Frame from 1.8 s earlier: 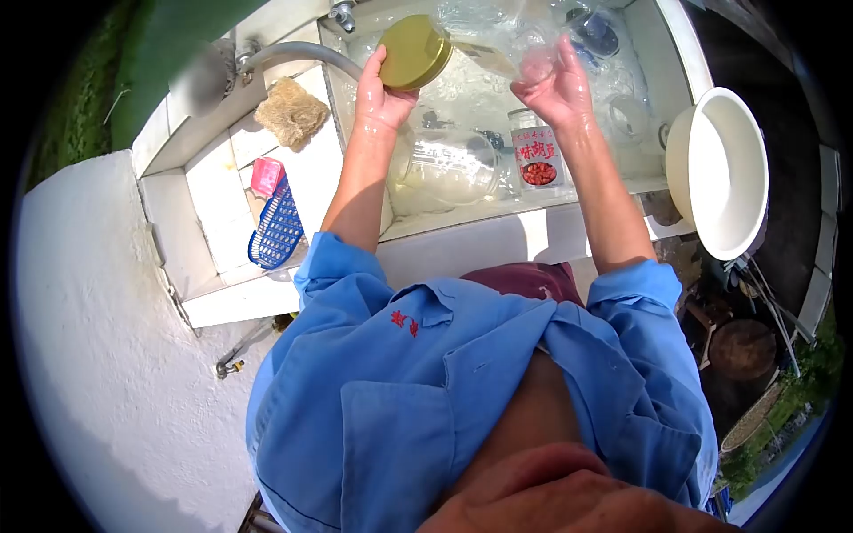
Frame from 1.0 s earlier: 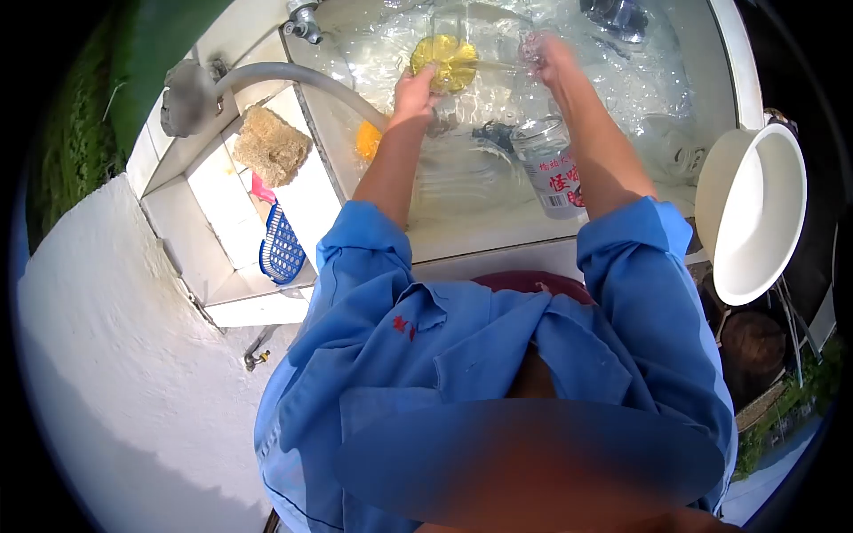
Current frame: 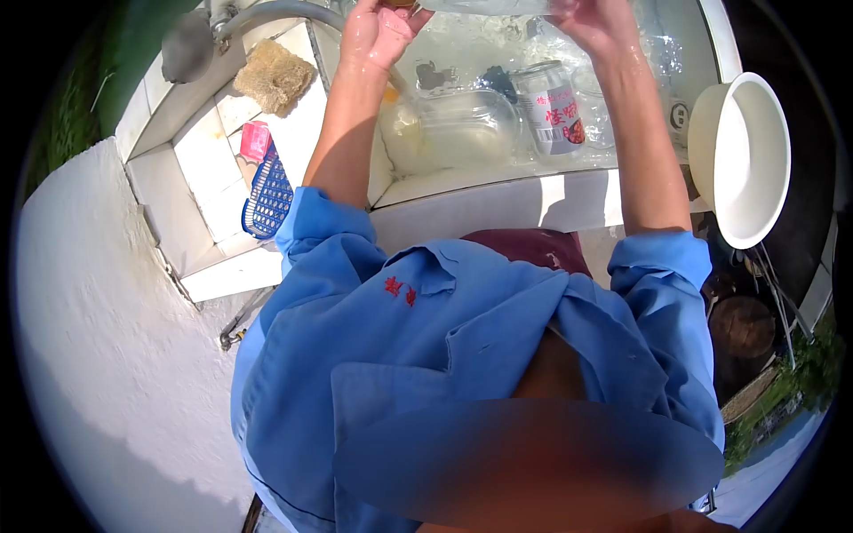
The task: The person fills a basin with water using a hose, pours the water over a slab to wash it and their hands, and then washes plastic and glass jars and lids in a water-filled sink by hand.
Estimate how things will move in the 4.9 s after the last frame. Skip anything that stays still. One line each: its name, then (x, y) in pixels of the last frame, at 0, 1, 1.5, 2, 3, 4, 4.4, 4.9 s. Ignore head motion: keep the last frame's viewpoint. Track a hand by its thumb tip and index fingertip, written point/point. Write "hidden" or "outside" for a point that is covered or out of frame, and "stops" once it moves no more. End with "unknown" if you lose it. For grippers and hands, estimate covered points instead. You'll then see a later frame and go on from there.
clear jar with pale yellow label: (486, 8) outside stops
large clear round jar: (460, 128) (460, 125) (471, 113) (484, 94) (526, 65) (419, 122) stops
clear jar with red and white label: (552, 109) (578, 107) (578, 62) stops
left hand: outside (452, 151)/(471, 96) (457, 97)/(443, 80) (448, 90)/(446, 96) (325, 85)/(329, 67) (212, 99)/(208, 91) (225, 91)/(224, 87) (214, 62)/(231, 56)
right hand: outside (506, 77)/(522, 66) (511, 76)/(508, 74) (512, 46)/(518, 64) (553, 45)/(526, 39) (522, 39)/(527, 27) (537, 39)/(542, 25) (546, 46)/(549, 31)

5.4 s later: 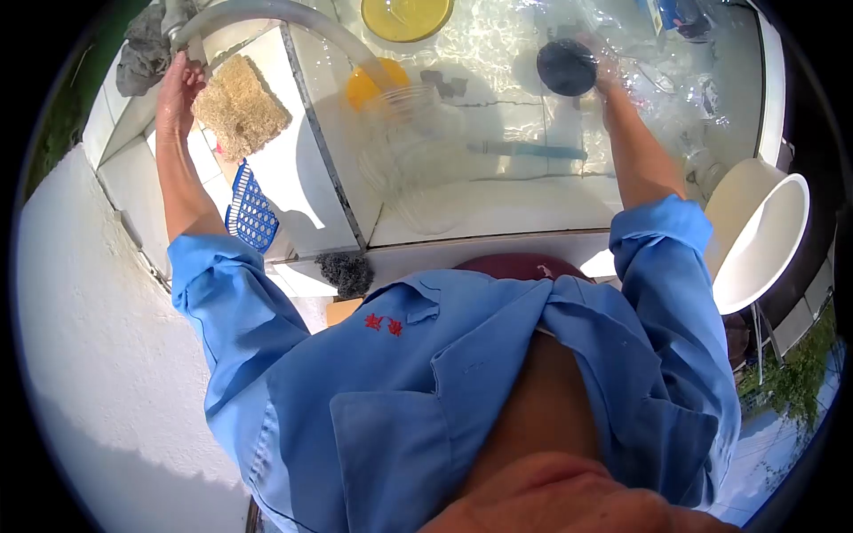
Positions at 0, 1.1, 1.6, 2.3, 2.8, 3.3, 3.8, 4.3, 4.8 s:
large clear round jar: (416, 153) (416, 153) (416, 153) (416, 153) (416, 153) (547, 150) (592, 155) (570, 147) (550, 132)
red and grey checkered cloth: hidden hidden (598, 147) (300, 196) (307, 186) stops
dark jar with blue label: (689, 17) (689, 17) (689, 17) (689, 17) (677, 9) outside (677, 16) (627, 40) (642, 71)
left hand: (179, 56)/(192, 60) (191, 48)/(176, 62) (168, 113)/(163, 105) (313, 257)/(296, 238) (316, 290)/(307, 278) (499, 207)/(512, 185) (573, 204)/(603, 166) (527, 191)/(540, 161) (501, 161)/(510, 139)
right hand: (569, 54)/(575, 34) (570, 64)/(568, 62) (622, 149)/(625, 141) (323, 207)/(318, 196) outside outside (686, 28)/(705, 5) (611, 18)/(657, 1) (626, 91)/(652, 47)

